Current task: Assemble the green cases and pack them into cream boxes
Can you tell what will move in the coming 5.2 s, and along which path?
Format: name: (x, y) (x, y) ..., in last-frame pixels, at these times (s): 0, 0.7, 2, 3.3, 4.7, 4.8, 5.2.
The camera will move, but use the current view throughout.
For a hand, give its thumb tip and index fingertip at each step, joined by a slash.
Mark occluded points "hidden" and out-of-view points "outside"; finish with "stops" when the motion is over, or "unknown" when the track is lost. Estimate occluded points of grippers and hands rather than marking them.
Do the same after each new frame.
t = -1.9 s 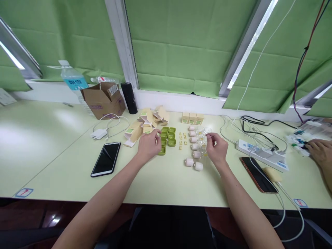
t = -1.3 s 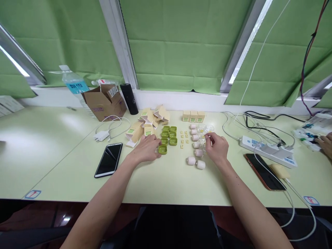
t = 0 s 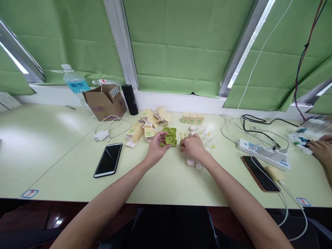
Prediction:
green case base: (170, 139) (172, 142) (176, 146) (173, 140) (178, 144) (179, 142) (180, 142)
small yellow loop clip: (181, 147) (189, 140) hidden hidden (172, 143) (170, 141) (174, 141)
left hand: (172, 145)/(167, 135) (175, 148)/(169, 138) (174, 148)/(175, 140) (175, 142)/(170, 135) (174, 141)/(171, 144) (174, 140)/(170, 143) (173, 141)/(173, 137)
right hand: (183, 149)/(183, 149) (190, 136)/(190, 137) (181, 144)/(177, 145) (179, 146)/(179, 134) stops

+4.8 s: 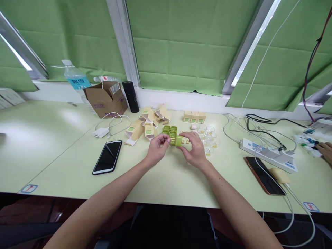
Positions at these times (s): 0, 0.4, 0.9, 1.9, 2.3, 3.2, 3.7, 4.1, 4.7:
green case base: (179, 141) (180, 140) (176, 141) (175, 142) (176, 143) (175, 143) (173, 138) stops
left hand: (174, 139)/(170, 142) (173, 140)/(173, 135) (172, 142)/(179, 140) (173, 144)/(179, 138) (172, 144)/(179, 139) (173, 144)/(179, 139) (170, 140)/(175, 135) stops
right hand: (178, 145)/(179, 136) (181, 144)/(179, 135) (178, 146)/(176, 141) (180, 146)/(173, 144) (179, 146)/(173, 145) (179, 146)/(173, 143) (185, 142)/(185, 133) (202, 141)/(201, 139) (204, 168)/(201, 164)

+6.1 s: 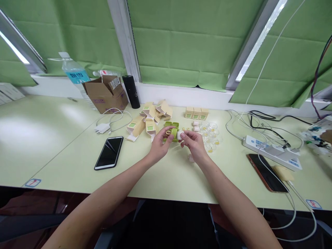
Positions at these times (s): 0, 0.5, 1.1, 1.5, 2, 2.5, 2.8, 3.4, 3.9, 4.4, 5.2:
green case base: (174, 135) (175, 135) (174, 135) (169, 130) (174, 135) (174, 136) (173, 136) (171, 135) (173, 135) (169, 129) (171, 131)
pale pink capsule-shaped insert: (181, 136) (182, 137) (180, 136) (173, 130) (177, 137) (176, 138) (175, 138) (173, 137) (175, 137) (174, 130) (175, 132)
clear case cover with yellow sticker: (209, 148) (209, 148) (209, 148) (209, 148) (209, 148) (209, 148) (209, 148) (209, 148) (209, 148) (209, 141) (208, 130)
left hand: (174, 134)/(175, 128) (175, 136)/(176, 129) (180, 141)/(176, 129) (171, 132)/(170, 126) (173, 136)/(180, 135) (176, 137)/(180, 133) (177, 137)/(182, 132) (178, 140)/(181, 133) (176, 141)/(181, 131) (172, 135)/(170, 124) (175, 137)/(171, 126)
right hand: (180, 133)/(178, 136) (181, 133)/(179, 136) (178, 133)/(177, 136) (177, 138)/(178, 129) (178, 140)/(174, 131) (178, 140)/(172, 133) (177, 141)/(172, 134) (177, 141)/(171, 131) (177, 140)/(173, 130) (201, 134)/(195, 136) (209, 132)/(214, 131)

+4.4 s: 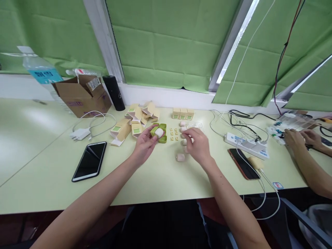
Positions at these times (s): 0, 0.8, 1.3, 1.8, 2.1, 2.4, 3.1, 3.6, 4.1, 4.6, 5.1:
green case base: (155, 131) (156, 134) (155, 133) (155, 132) (156, 133) (159, 136) (162, 138) (164, 136) (170, 133) (164, 134) (165, 135)
small yellow loop clip: hidden (152, 134) (151, 133) (150, 132) (152, 133) (154, 135) (156, 137) (159, 135) (170, 128) (161, 129) (164, 129)
pale pink capsule-shaped insert: (159, 132) (162, 134) (161, 133) (160, 132) (162, 134) (164, 136) (167, 138) hidden hidden hidden (166, 139)
clear case cover with yellow sticker: (193, 140) (193, 130) (171, 136) (173, 135) (172, 137) (170, 137) (169, 138) (170, 137) (172, 138) (168, 138) (166, 140)
left hand: (159, 137)/(157, 126) (162, 139)/(157, 128) (161, 138)/(156, 127) (160, 137)/(156, 126) (162, 139)/(157, 127) (164, 141)/(161, 129) (166, 144)/(162, 131) (162, 140)/(161, 130) (164, 144)/(162, 137) (163, 143)/(161, 134) (161, 142)/(162, 133)
right hand: (187, 134)/(182, 136) (194, 133)/(198, 131) (174, 135)/(176, 129) (169, 142)/(172, 130) (166, 143)/(170, 131) (165, 144)/(170, 134) (164, 147)/(169, 135) (165, 145)/(170, 134) (168, 142)/(175, 133) (166, 145)/(172, 135) (169, 141)/(169, 132)

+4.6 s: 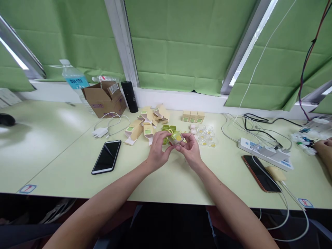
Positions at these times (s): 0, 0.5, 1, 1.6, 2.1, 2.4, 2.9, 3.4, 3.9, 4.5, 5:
green case base: (175, 136) (176, 136) (178, 139) (179, 146) (178, 148) stops
small yellow loop clip: (171, 131) (175, 130) (178, 133) hidden hidden hidden hidden hidden hidden hidden hidden
clear case cover with yellow sticker: (178, 139) (177, 141) (178, 143) (179, 151) (177, 152) (178, 153) (178, 153) (178, 153) hidden hidden hidden
cream box with green label: (148, 131) (148, 131) (148, 131) (148, 131) (148, 130) (149, 125) (163, 122) (172, 132) (177, 136) stops
left hand: (173, 144)/(172, 135) (171, 143)/(172, 134) (171, 144)/(176, 134) (151, 132)/(151, 124) (157, 133)/(148, 123) (152, 134)/(149, 124) (164, 135)/(165, 127) (176, 146)/(173, 135) (170, 144)/(171, 133) (169, 142)/(172, 136) (170, 142)/(172, 136)
right hand: (176, 146)/(182, 137) (179, 143)/(180, 133) (176, 146)/(182, 137) (181, 152)/(182, 145) (184, 155)/(180, 144) (191, 146)/(185, 134) (187, 142)/(181, 133) (180, 147)/(174, 134) (182, 144)/(180, 131) stops

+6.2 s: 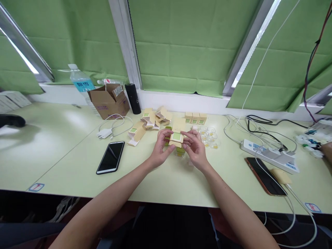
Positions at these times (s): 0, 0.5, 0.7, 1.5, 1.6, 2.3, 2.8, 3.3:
green case base: (180, 151) (180, 151) (180, 151) (180, 151) (180, 151) (180, 149) (189, 139) (196, 131)
clear case cover with yellow sticker: hidden hidden hidden hidden hidden hidden (186, 141) (192, 133)
cream box with green label: (177, 136) (176, 136) (177, 137) (177, 137) (177, 137) (167, 129) (171, 139) (177, 152)
left hand: (175, 145)/(173, 133) (175, 145)/(172, 135) (177, 146)/(173, 136) (177, 145)/(172, 138) (177, 145)/(172, 138) (166, 135)/(157, 122) (168, 144)/(169, 129) (168, 148)/(175, 137)
right hand: (182, 144)/(182, 133) (179, 148)/(181, 133) (178, 148)/(181, 133) (180, 145)/(179, 136) (180, 146)/(179, 136) (180, 151)/(180, 142) (188, 143)/(188, 136) (197, 136)/(199, 129)

